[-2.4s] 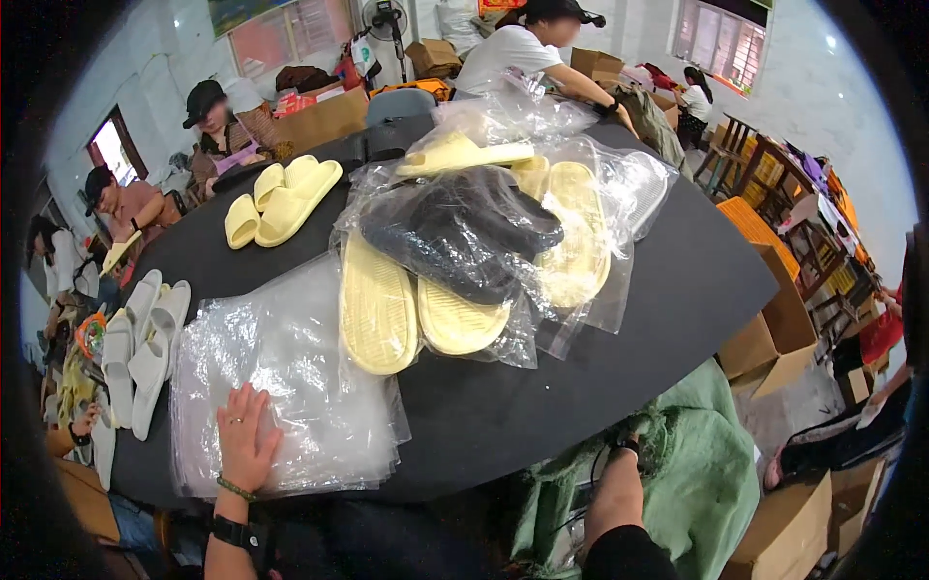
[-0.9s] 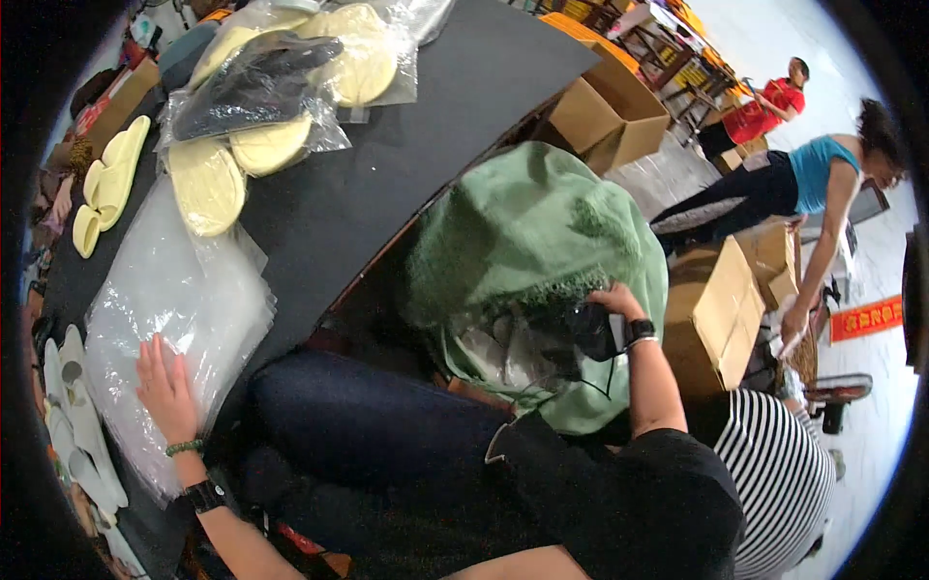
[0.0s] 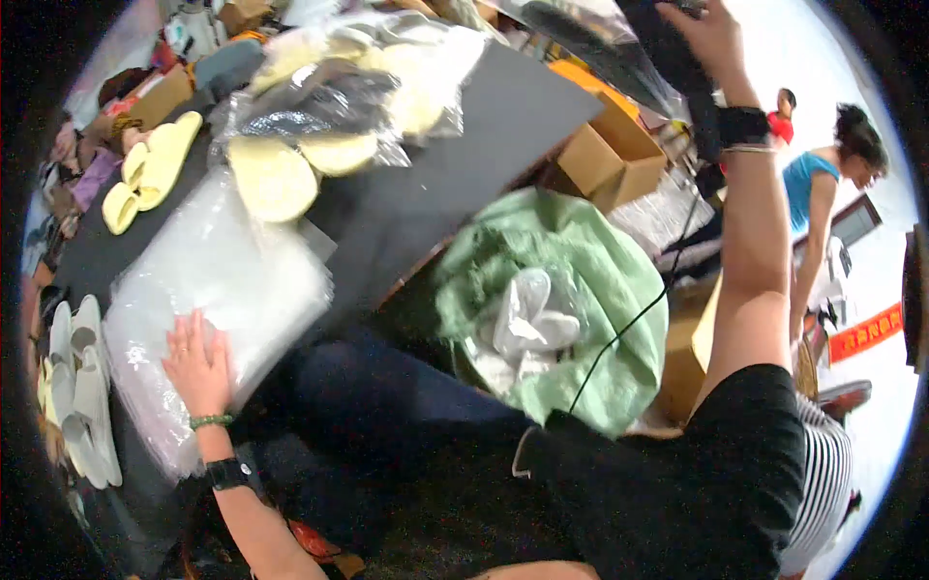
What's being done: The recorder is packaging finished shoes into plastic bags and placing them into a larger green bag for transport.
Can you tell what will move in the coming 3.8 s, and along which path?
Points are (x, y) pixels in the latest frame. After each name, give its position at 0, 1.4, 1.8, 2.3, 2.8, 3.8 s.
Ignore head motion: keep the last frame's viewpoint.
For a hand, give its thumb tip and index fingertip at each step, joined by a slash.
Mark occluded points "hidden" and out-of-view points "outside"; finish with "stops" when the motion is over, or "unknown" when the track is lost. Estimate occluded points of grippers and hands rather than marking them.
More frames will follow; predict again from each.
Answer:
bagged black slippers: (660, 41) (491, 104) stops
bagged white slippers: (573, 32) (364, 70) stops
pair of white slippers: (524, 312) (524, 312) (516, 316) (516, 320) (642, 98) (252, 152)
clear plastic bag: (527, 312) (527, 312) (516, 317) (514, 324) (640, 89) (249, 155)
right hand: outside (530, 320)/(567, 282) (517, 318)/(550, 297) (529, 326)/(539, 316) (676, 124)/(688, 106) (498, 146)/(494, 137)

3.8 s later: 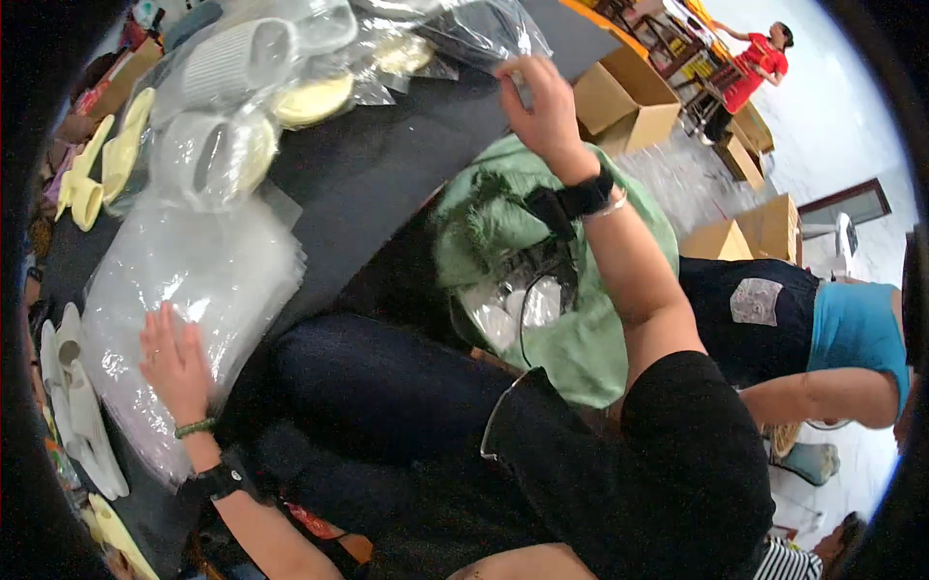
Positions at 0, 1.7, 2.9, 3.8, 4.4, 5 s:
right hand: (505, 81)/(501, 71) (705, 434)/(695, 417) (612, 387)/(603, 389) (587, 297)/(577, 310) (555, 344)/(531, 356) (565, 311)/(537, 311)

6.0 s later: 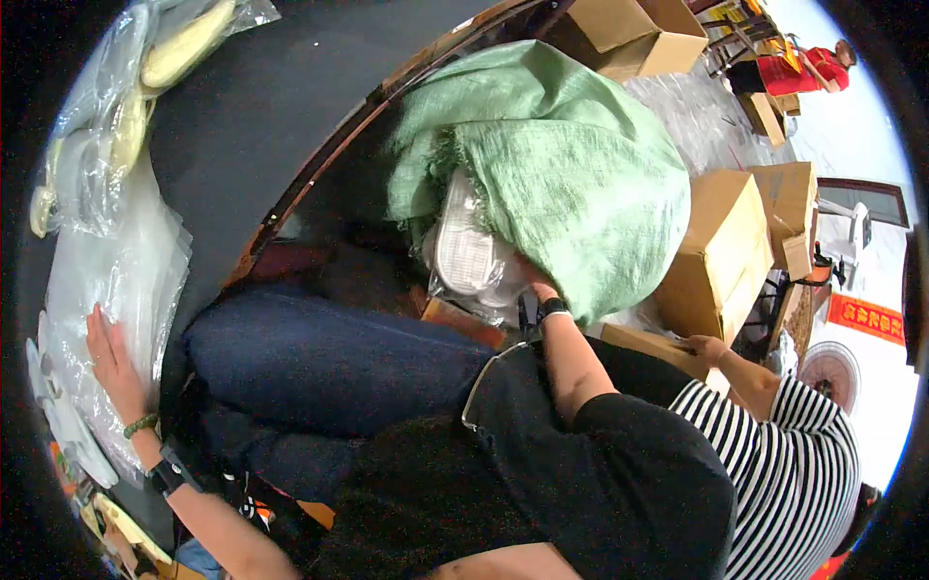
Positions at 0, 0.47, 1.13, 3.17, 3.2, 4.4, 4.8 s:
pair of white slippers: (472, 244) (463, 237) (435, 235) hidden hidden hidden hidden
clear plastic bag: (476, 261) (468, 260) (443, 256) hidden hidden hidden hidden
large green woven sack: (544, 177) (540, 175) (493, 186) stops
left hand: (111, 331)/(96, 309) (108, 335)/(94, 311) (107, 351)/(90, 327) (136, 318)/(108, 300) (135, 317)/(107, 299) (130, 314)/(110, 300) (127, 323)/(120, 315)
right hand: (543, 245)/(526, 244) (538, 245)/(516, 241) (486, 247)/(481, 254) unknown

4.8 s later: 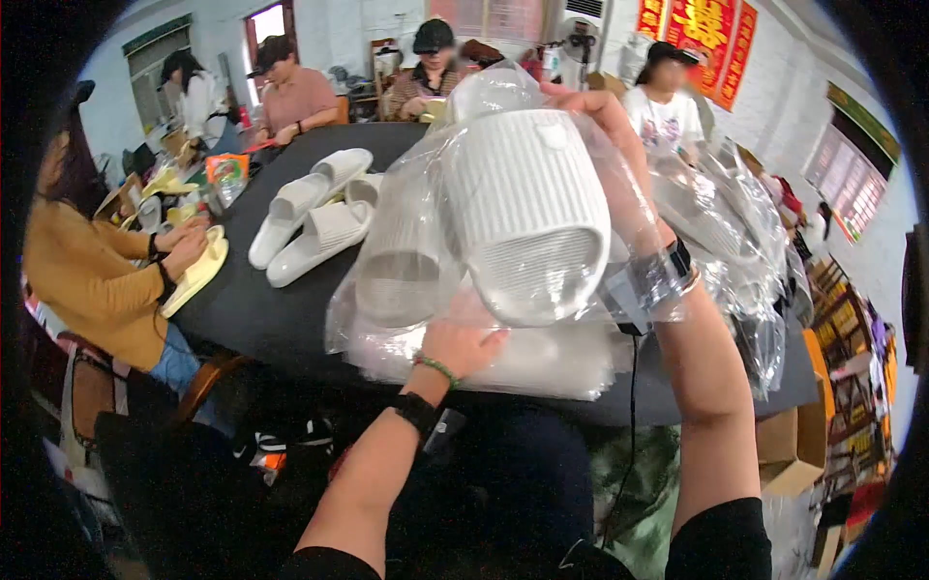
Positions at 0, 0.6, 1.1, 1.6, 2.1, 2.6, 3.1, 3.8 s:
pair of white slippers: (486, 217) (472, 303) (472, 303) (499, 275) (507, 272) (487, 280) (494, 285) (480, 279)
clear plastic bag: (493, 232) (479, 316) (479, 316) (500, 285) (515, 279) (497, 285) (505, 288) (488, 281)
left hand: (502, 335)/(489, 318) (501, 340)/(493, 309) (497, 341)/(484, 309) (478, 326)/(473, 318) (499, 320)/(489, 322) (439, 224)/(422, 219) (441, 211)/(436, 222) (421, 211)/(425, 236)
right hand: (549, 149)/(554, 113) (586, 326)/(584, 326) (569, 316)/(586, 344) (594, 282)/(586, 286) (580, 282)/(582, 285) (575, 295)/(585, 269) (578, 312)/(584, 276) (569, 259)/(579, 231)

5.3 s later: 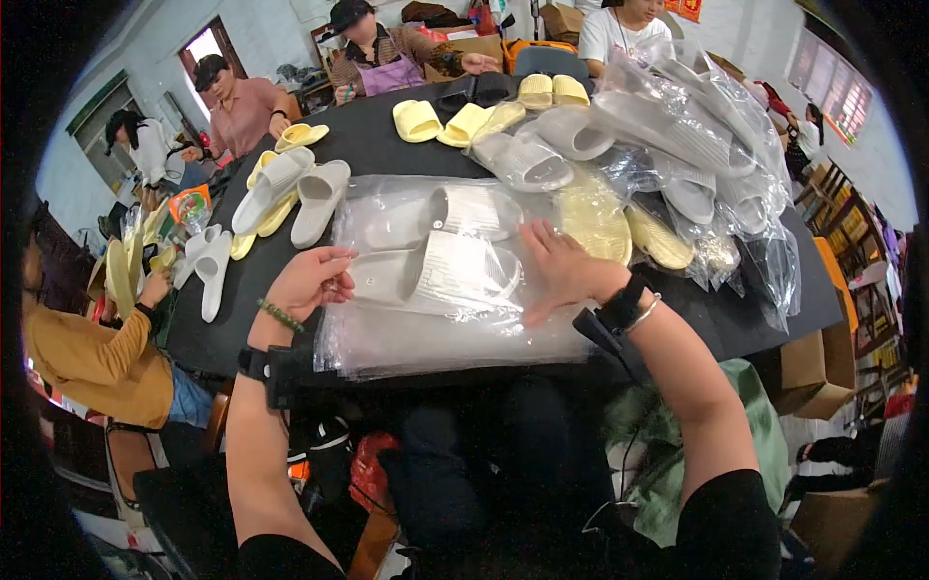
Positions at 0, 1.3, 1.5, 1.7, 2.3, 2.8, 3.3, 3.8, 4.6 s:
pair of white slippers: (436, 251) (351, 256) (262, 243) (295, 200) (431, 260) (251, 196) (236, 212) stops
left hand: (345, 257)/(354, 258) (337, 248)/(335, 246) (262, 241)/(263, 237) (263, 195)/(259, 182) (419, 250)/(410, 249) (239, 171)/(221, 152) (436, 303)/(417, 270) (433, 309)/(418, 278) (430, 309)/(414, 275)
right hand: (533, 321)/(526, 229) (531, 335)/(528, 241) (533, 334)/(531, 241) (530, 333)/(528, 238) (523, 338)/(547, 270) unknown

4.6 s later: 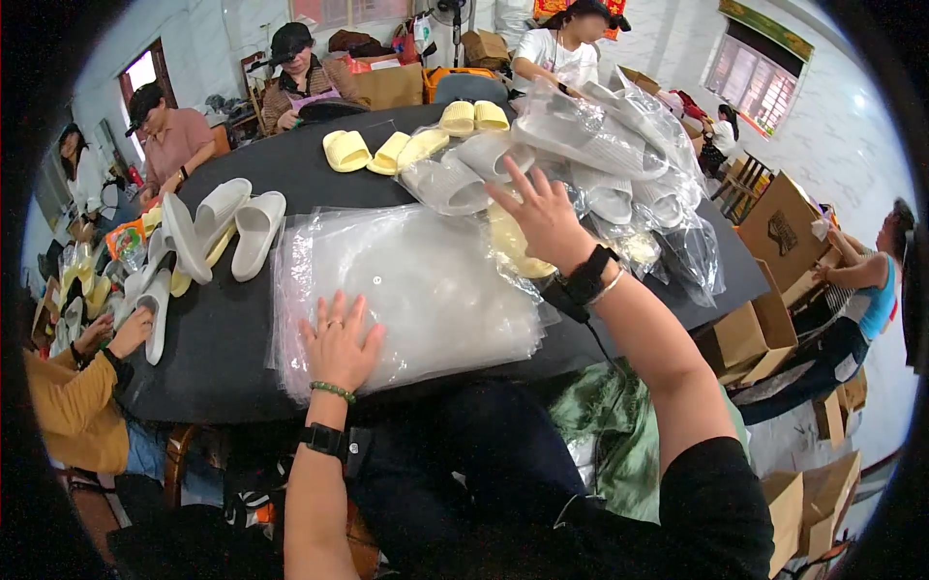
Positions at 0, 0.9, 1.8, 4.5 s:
pair of white slippers: (467, 173) (446, 174) (345, 305) (332, 280)
clear plastic bag: (464, 177) (454, 181) (367, 301) (379, 283)
left hand: (375, 330)/(357, 299) (365, 337)/(348, 305) (380, 346)/(368, 313) (274, 300)/(278, 279)
right hand: (532, 222)/(495, 183) (461, 191)/(458, 178) (458, 307)/(439, 242) (428, 309)/(441, 260)

